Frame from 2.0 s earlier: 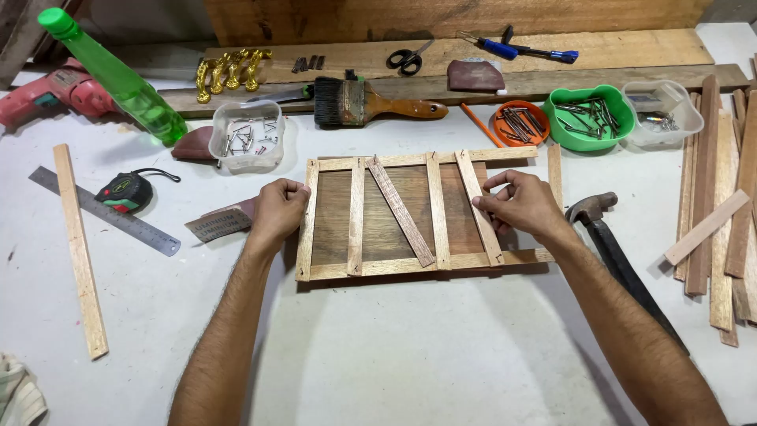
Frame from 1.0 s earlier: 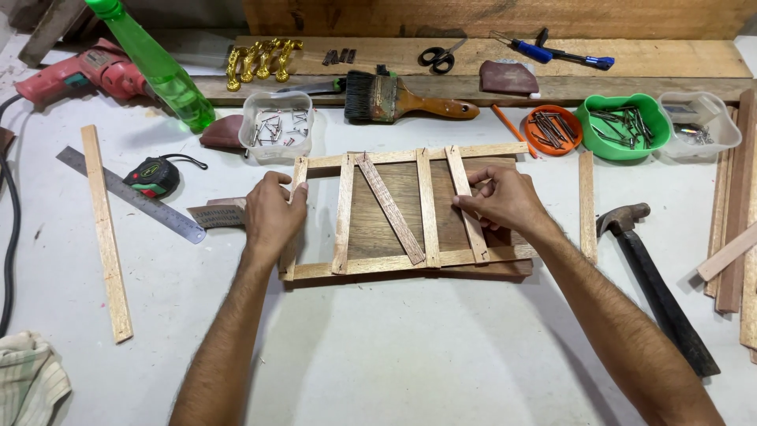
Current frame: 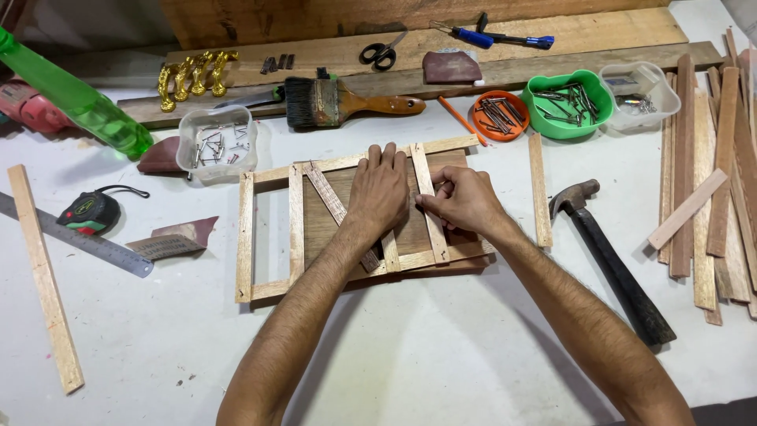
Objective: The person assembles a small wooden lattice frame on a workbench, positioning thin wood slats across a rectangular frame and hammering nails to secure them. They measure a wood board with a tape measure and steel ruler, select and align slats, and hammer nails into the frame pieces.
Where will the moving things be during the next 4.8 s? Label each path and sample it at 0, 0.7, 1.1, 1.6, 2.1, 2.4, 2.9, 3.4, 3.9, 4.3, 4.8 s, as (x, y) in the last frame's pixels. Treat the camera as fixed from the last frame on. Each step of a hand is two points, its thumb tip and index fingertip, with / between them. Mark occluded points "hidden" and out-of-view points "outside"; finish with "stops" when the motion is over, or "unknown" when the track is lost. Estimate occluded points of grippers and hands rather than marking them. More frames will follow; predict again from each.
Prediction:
wooden lattice frame: (352, 221) (350, 225) (348, 218) (345, 221) (338, 216) (338, 217) (340, 217) (343, 223) (343, 224) (343, 206) (343, 204)
black-handled claw hammer: (607, 258) (607, 258) (614, 255) (571, 212) (466, 180) (465, 148) (456, 165) (521, 207) (529, 216) (529, 208) (518, 220)
left hand: (401, 183)/(394, 162) (419, 186)/(412, 157) (415, 182)/(410, 153) (413, 185)/(412, 158) (413, 201)/(419, 174) (412, 204)/(420, 174) (413, 204)/(419, 174) (418, 211)/(421, 183) (427, 268)/(425, 221) (423, 246)/(426, 201) (426, 245)/(424, 199)
right hand: (422, 200)/(430, 189) (479, 189)/(495, 174) (576, 242)/(596, 221) (525, 180)/(536, 179) (437, 159)/(445, 157) (440, 133)/(445, 125) (431, 149)/(438, 141) (490, 178)/(496, 170) (484, 211)/(478, 195) (490, 196)/(485, 190) (478, 224)/(472, 208)

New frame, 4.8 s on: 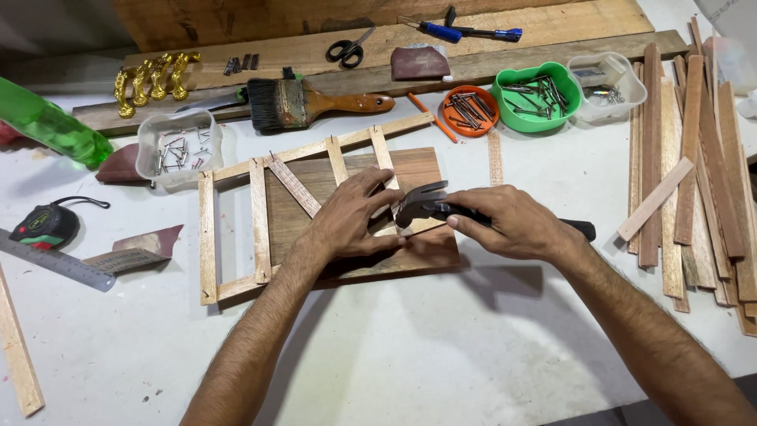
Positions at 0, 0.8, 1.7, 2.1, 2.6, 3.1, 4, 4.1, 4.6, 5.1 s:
wooden lattice frame: (317, 207) (319, 206) (307, 206) (306, 198) (299, 194) (350, 195) (378, 206) stops
black-handled claw hammer: (492, 218) (526, 199) (560, 219) (560, 219) (560, 219) (560, 219) (560, 219) (560, 219) (574, 215) (578, 202)
left hand: (404, 246)/(401, 198) (407, 245)/(403, 203) (282, 213)/(260, 187) (205, 232)/(185, 227) (195, 230)/(174, 223) (251, 219)/(230, 212) (318, 191)/(297, 184) (356, 183)/(338, 169) (508, 185)/(504, 160) (531, 168)/(549, 123)
right hand: (453, 223)/(447, 206) (486, 182)/(485, 166) (393, 172)/(411, 154) (375, 189)/(384, 169) (375, 180)/(387, 157) (428, 189)/(442, 164) (459, 192)/(484, 179) (476, 189)/(498, 178) (543, 215)/(564, 186) (553, 186)/(567, 182)

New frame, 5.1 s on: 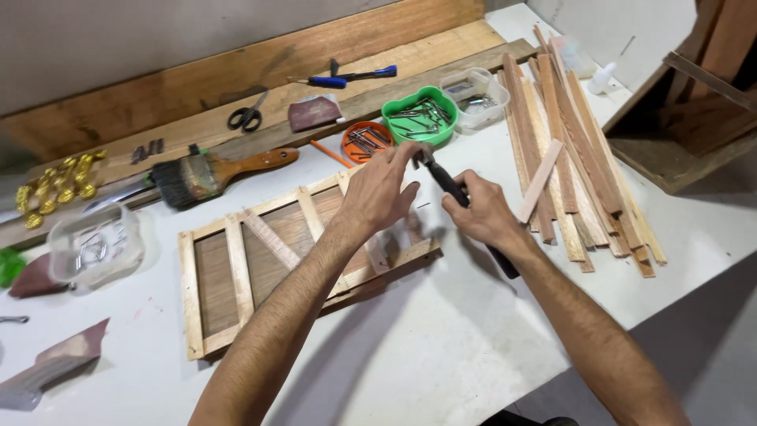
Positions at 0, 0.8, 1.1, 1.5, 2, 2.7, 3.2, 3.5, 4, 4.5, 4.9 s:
black-handled claw hammer: (466, 207) (266, 209) (251, 215) (242, 217) (244, 220) (286, 220) (426, 188) (479, 211) (480, 232) (451, 181) (451, 181)
left hand: (416, 188)/(416, 148) (166, 248)/(153, 247) (176, 247)/(171, 255) (183, 249)/(179, 265) (175, 249)/(172, 267) (182, 250)/(172, 256) (327, 208)/(310, 194) (395, 216)/(385, 198) (387, 210)/(376, 198) (218, 245)/(199, 234) outside
right hand: (444, 198)/(456, 192) (215, 215)/(238, 219) (194, 223)/(224, 226) (187, 223)/(210, 225) (184, 226)/(206, 225) (217, 223)/(240, 224) (393, 194)/(404, 186) (456, 208)/(465, 199) (441, 211)/(452, 195) (253, 235)/(255, 217) (11, 373)/(10, 344)

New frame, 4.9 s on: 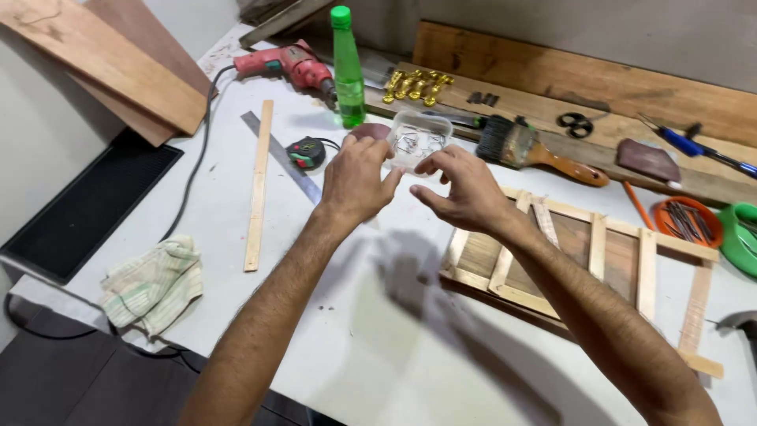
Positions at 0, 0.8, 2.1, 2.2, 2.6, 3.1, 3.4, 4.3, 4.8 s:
long pale wooden slat: (259, 183) (269, 187) (649, 163) (701, 185) outside outside outside outside outside
left hand: (401, 172)/(388, 158) (268, 195)/(253, 188) (666, 183)/(665, 177) (706, 174)/(697, 182) outside outside outside (722, 235)/(716, 210) (489, 187)/(474, 174)
right hand: (413, 193)/(420, 175) (312, 173)/(319, 160) (676, 202)/(654, 222) (735, 223)/(713, 244) outside outside outside (752, 286)/outside (653, 277)/(660, 277)

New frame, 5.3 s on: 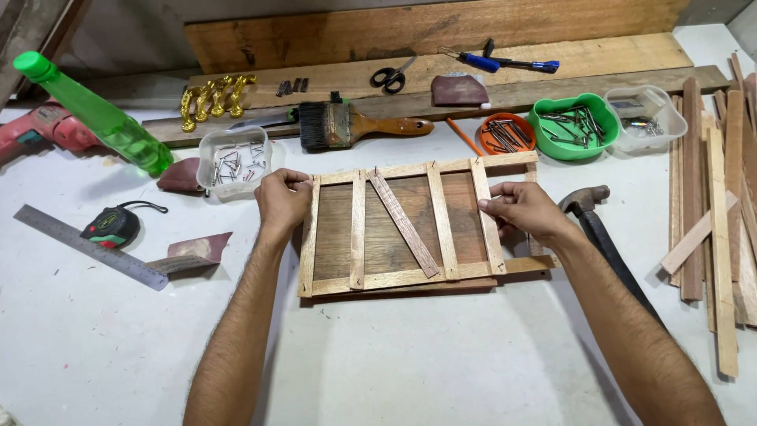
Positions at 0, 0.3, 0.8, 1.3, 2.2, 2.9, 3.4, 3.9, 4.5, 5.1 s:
wooden lattice frame: (408, 226) (408, 225) (408, 224) (409, 230) (401, 234) (403, 234) (402, 233) (399, 234) (394, 234) (263, 260)
left hand: (305, 183)/(304, 183) (316, 187)/(301, 188) (321, 192)/(306, 188) (324, 195)/(310, 178) (316, 199)/(311, 198) (310, 188)/(306, 187) (310, 189)/(305, 188) (307, 194)/(301, 194) (297, 189)/(293, 187) (135, 225)/(135, 222)
right hand: (482, 203)/(484, 202) (484, 200)/(485, 200) (489, 202)/(489, 199) (486, 210)/(485, 207) (481, 211)/(480, 204) (480, 210)/(484, 206) (479, 204)/(487, 199) (468, 171)/(476, 179) (471, 164)/(478, 172) (342, 156)/(351, 160)

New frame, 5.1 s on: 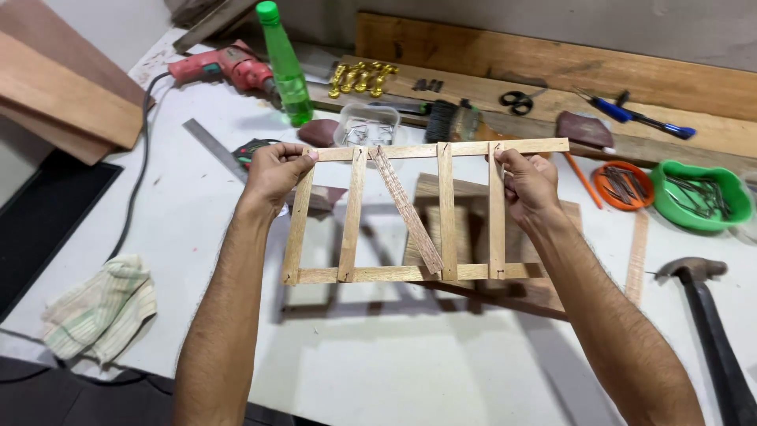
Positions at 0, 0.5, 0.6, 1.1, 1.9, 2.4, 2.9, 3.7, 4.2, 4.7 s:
wooden lattice frame: (409, 213) (264, 227) (251, 229) (229, 219) (184, 224) (187, 232) stops
black and green tape measure: (251, 154) (251, 154) (251, 154) (251, 154) (262, 156) (269, 157) (267, 152) (348, 132) (549, 179) (751, 274)
left hand: (315, 154)/(312, 152) (155, 197)/(151, 195) (140, 206)/(136, 204) (122, 213)/(119, 215) (71, 238)/(66, 241) (101, 206)/(64, 194) (247, 159)/(235, 144) (297, 131)/(290, 121) (533, 176)/(531, 153) outside
right hand: (499, 151)/(505, 157) (331, 145)/(340, 148) (315, 148)/(322, 150) (275, 134)/(282, 136) (213, 137)/(217, 145) (245, 136)/(249, 140) (255, 163)/(265, 120) (356, 112)/(343, 122) (587, 153)/(552, 163) outside

